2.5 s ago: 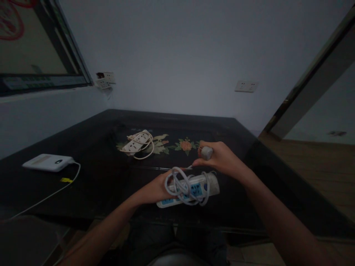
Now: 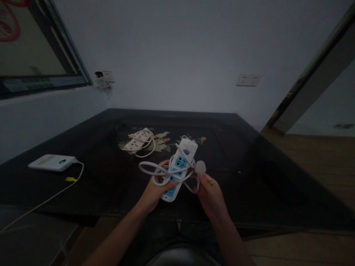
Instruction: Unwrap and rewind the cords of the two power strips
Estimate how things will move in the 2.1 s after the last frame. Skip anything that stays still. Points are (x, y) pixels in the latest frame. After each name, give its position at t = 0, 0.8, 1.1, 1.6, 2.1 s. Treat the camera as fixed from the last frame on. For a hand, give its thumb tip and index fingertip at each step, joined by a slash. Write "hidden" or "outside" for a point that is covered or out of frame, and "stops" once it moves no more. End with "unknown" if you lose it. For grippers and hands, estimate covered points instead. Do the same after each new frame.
white power strip with blue sockets and gray cord: (179, 169) (175, 165) (178, 163) (200, 180) (181, 169)
left hand: (178, 181)/(168, 160) (177, 177)/(166, 161) (178, 177)/(166, 159) (188, 202)/(185, 174) (178, 177)/(175, 165)
right hand: (197, 173)/(192, 172) (192, 180)/(197, 171) (192, 177)/(195, 172) (199, 177)/(201, 166) (195, 188)/(192, 170)

